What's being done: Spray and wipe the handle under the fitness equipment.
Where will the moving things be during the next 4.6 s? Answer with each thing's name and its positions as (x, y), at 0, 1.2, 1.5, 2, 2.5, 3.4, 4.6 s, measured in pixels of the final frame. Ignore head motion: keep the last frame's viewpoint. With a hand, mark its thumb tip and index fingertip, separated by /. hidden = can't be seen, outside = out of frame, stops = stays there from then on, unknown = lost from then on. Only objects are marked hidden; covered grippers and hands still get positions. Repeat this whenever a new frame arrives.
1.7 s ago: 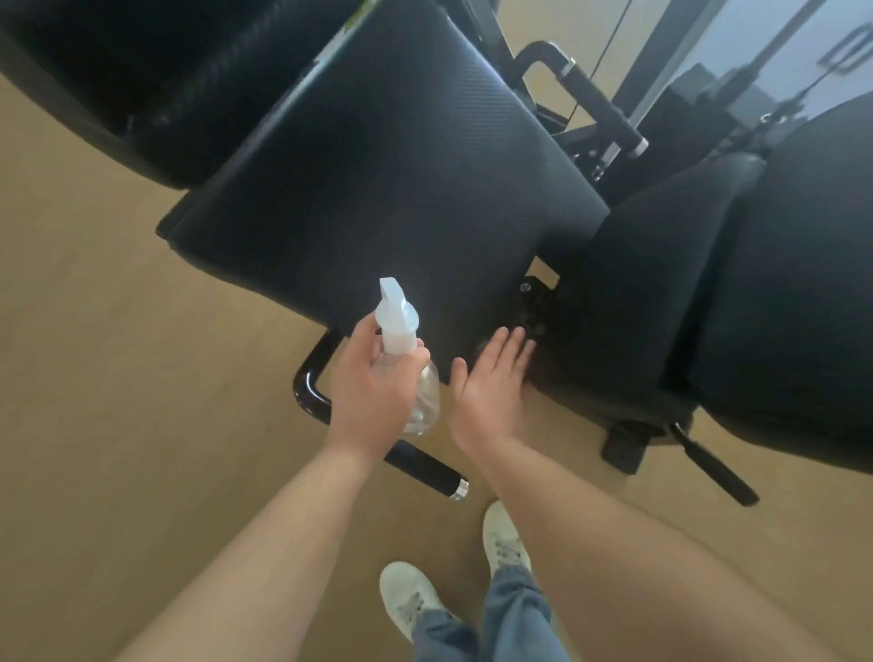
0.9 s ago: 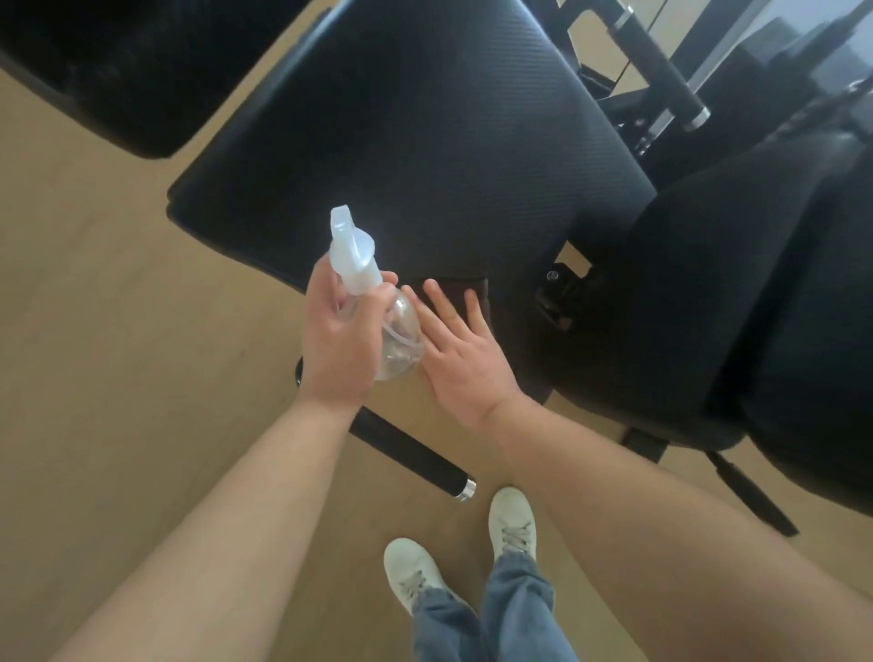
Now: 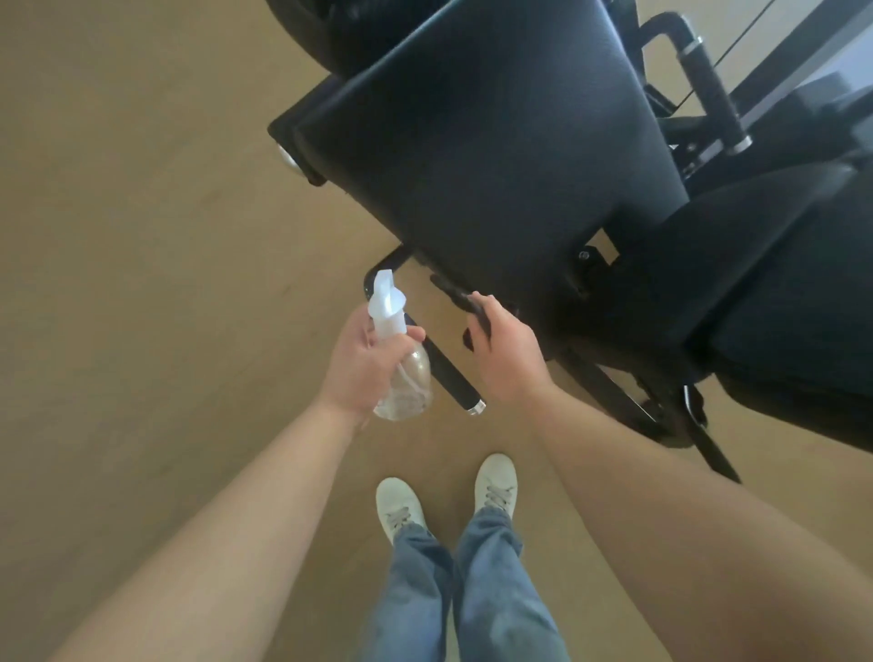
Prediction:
clear spray bottle with white nozzle: (396, 352) (392, 462) (363, 444) (377, 432) (358, 393) (367, 389) (349, 388)
dark brown cleaning cloth: (464, 306) (436, 337) (396, 340) (444, 381) (384, 315) (436, 369) (453, 380)
left hand: (416, 339)/(406, 317) (405, 418)/(413, 440) (368, 400)/(380, 419) (379, 392)/(396, 412) (363, 354)/(375, 371) (370, 343)/(385, 354) (348, 341)/(356, 347)
right hand: (473, 318)/(468, 295) (444, 341)/(430, 327) (385, 364)/(403, 326) (438, 403)/(448, 389) (384, 335)/(397, 325) (431, 390)/(443, 379) (455, 325)/(450, 359)

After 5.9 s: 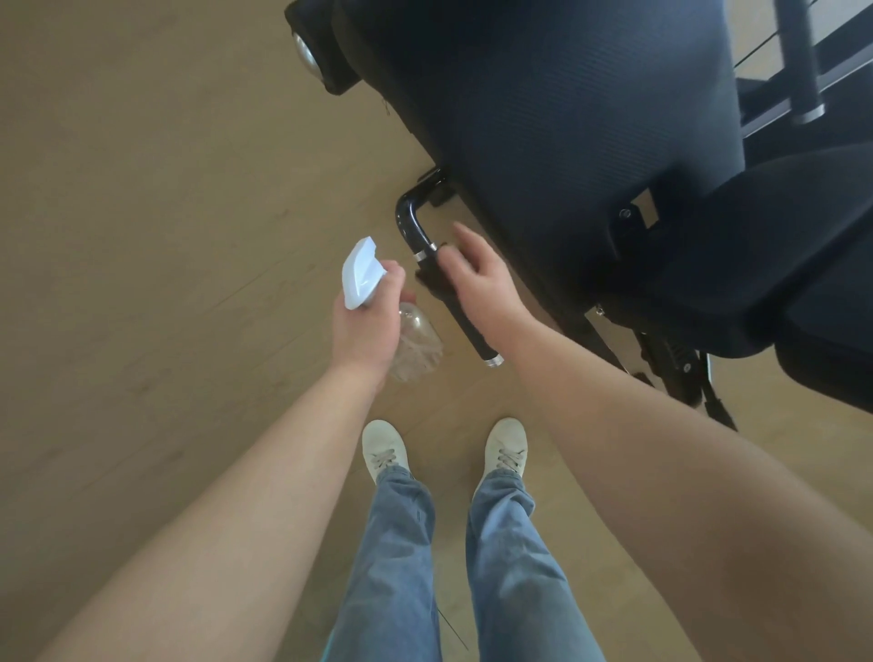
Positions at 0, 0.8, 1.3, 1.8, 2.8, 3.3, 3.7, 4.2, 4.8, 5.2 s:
clear spray bottle with white nozzle: (390, 313) (373, 306) (409, 302) (682, 66) outside outside (827, 18) (791, 24) (774, 36) (784, 0)
dark brown cleaning cloth: (436, 276) (444, 285) (520, 308) (776, 51) outside outside outside (841, 33) (786, 41) outside
left hand: (398, 263)/(410, 270) (377, 257)/(387, 262) (440, 241)/(443, 257) outside outside outside outside/(844, 14) outside/(811, 16) outside/(797, 24) outside
right hand: (436, 246)/(440, 244) (444, 301)/(457, 290) (510, 314)/(516, 303) outside outside outside outside outside/(848, 8) (769, 52)/(781, 55) (774, 8)/(784, 6)

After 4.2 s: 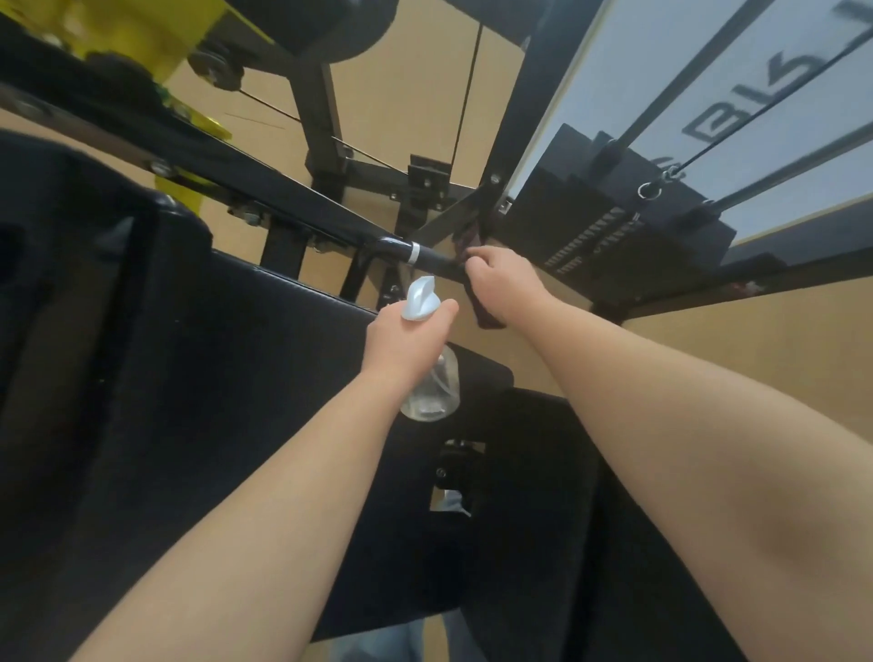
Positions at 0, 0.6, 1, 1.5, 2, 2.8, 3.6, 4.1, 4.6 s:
clear spray bottle with white nozzle: (427, 352) (424, 353) (407, 333) (426, 323) (397, 317) (390, 327) (395, 336) stops
dark brown cleaning cloth: (477, 283) (450, 270) (408, 255) (482, 283) (389, 243) (392, 249) (412, 253) (473, 283) (431, 267)
left hand: (446, 300)/(439, 318) (446, 304)/(437, 314) (428, 292)/(420, 299) (442, 286)/(442, 294) (414, 277)/(409, 282) (402, 286)/(400, 287) (406, 297)/(404, 295) stops
right hand: (478, 260)/(468, 249) (444, 288)/(455, 280) (416, 274)/(423, 267) (486, 296)/(489, 286) (393, 250)/(396, 248) (393, 259)/(399, 251) (414, 268)/(415, 252) (478, 290)/(482, 277) (431, 274)/(438, 264)

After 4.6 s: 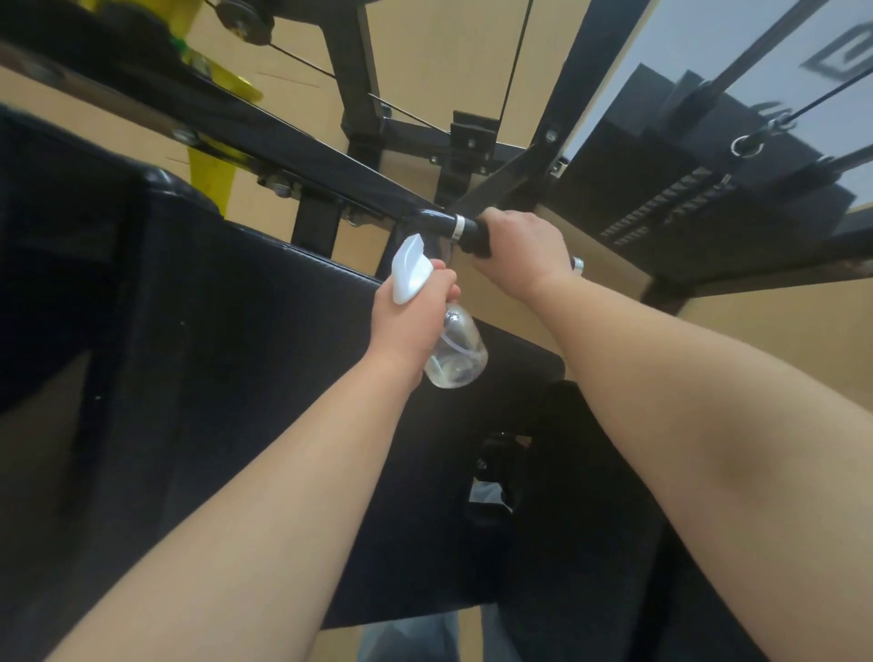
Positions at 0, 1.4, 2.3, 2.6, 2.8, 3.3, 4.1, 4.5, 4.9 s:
clear spray bottle with white nozzle: (438, 314) outside outside outside outside outside outside outside outside
dark brown cleaning cloth: (477, 238) (382, 580) (259, 460) (227, 336) (109, 314) outside (130, 491) (224, 236) (216, 345)
left hand: (452, 273)/(449, 265) outside outside outside outside outside outside outside/(178, 648) outside
right hand: (477, 246)/(485, 235) (407, 568)/(351, 504) (234, 430)/(223, 373) (175, 311)/(187, 167) (62, 444)/(183, 227) outside/(131, 628) (147, 520)/(96, 496) (147, 205)/(176, 150) (157, 250)/(164, 303)

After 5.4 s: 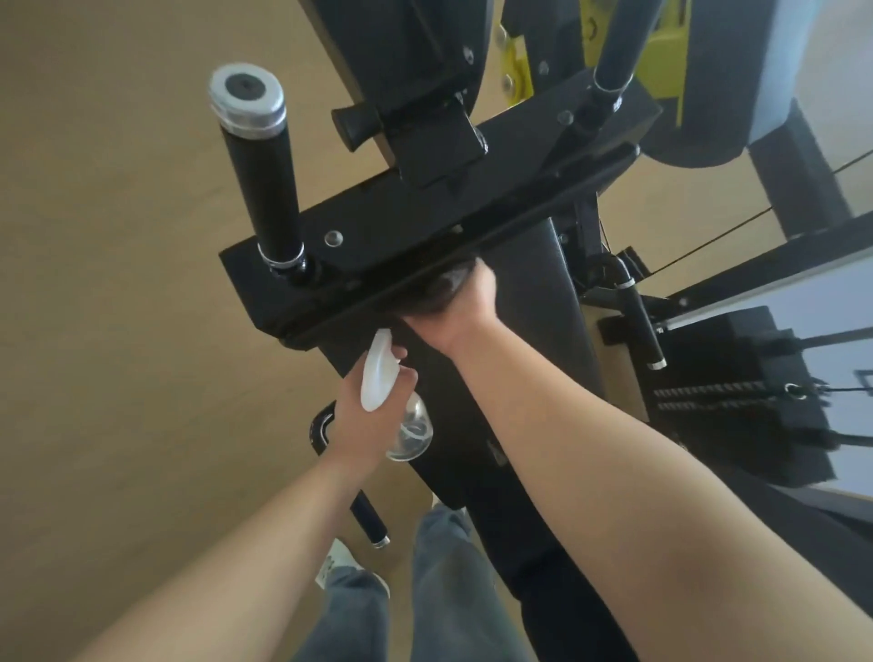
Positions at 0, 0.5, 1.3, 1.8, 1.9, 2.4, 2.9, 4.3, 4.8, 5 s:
clear spray bottle with white nozzle: (397, 403) (441, 361) (331, 460) (313, 446) (332, 432) (432, 356) (395, 401) (435, 393) (410, 394) (407, 390)
dark brown cleaning cloth: (436, 288) (606, 191) (375, 317) (368, 319) (414, 295) (573, 205) (483, 254) (508, 303) (406, 291) (427, 287)
left hand: (413, 368)/(402, 350) (459, 333)/(454, 315) (342, 423)/(337, 412) (326, 413)/(320, 399) (346, 398)/(340, 384) (451, 324)/(445, 312) (413, 373)/(407, 356) (450, 369)/(445, 354) (425, 371)/(412, 358) (422, 370)/(414, 358)
right hand: (461, 245)/(416, 241) (646, 168)/(606, 149) (370, 275)/(350, 253) (378, 287)/(353, 261) (421, 266)/(399, 236) (585, 182)/(562, 155) (502, 220)/(487, 208) (525, 273)/(529, 276) (390, 299)/(391, 262) (415, 298)/(415, 260)

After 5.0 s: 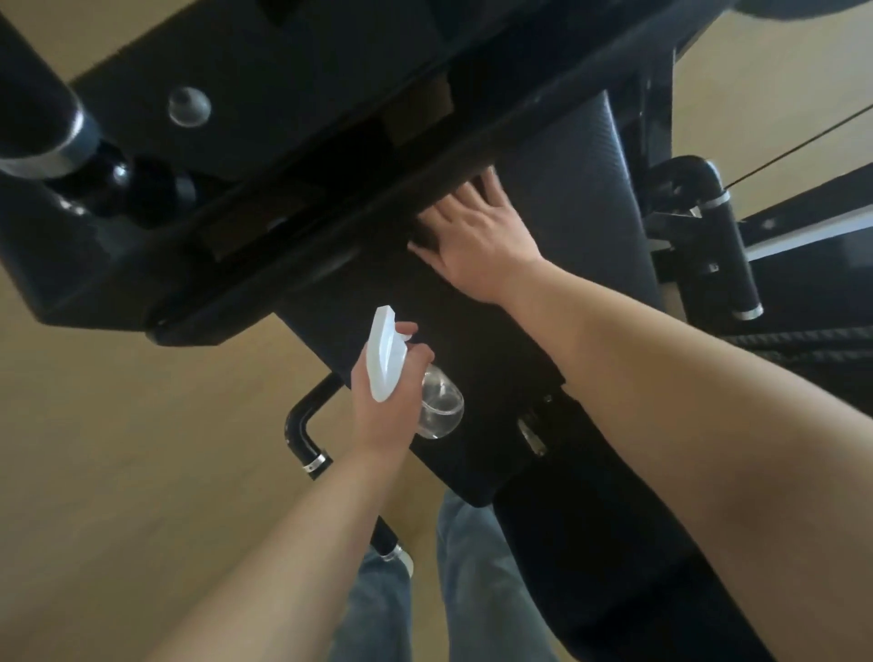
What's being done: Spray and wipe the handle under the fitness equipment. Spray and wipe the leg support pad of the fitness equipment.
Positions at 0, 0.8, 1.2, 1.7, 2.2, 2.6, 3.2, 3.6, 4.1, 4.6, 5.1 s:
clear spray bottle with white nozzle: (412, 378) (262, 471) outside outside outside outside outside outside (237, 87) (301, 84) (287, 86)
dark brown cleaning cloth: (434, 225) (306, 368) (46, 430) outside outside outside outside (178, 43) (352, 80) (418, 54) (349, 110)
left hand: (432, 349)/(420, 330) (277, 427)/(272, 411) outside outside outside outside outside outside (263, 72)/(262, 89) (323, 64)/(326, 76) (304, 71)/(315, 86)
right hand: (417, 242)/(414, 186) (299, 387)/(289, 353) outside/(71, 366) outside outside outside outside (173, 18)/(213, 34) (354, 77)/(362, 78) (396, 50)/(435, 32) (335, 110)/(354, 108)

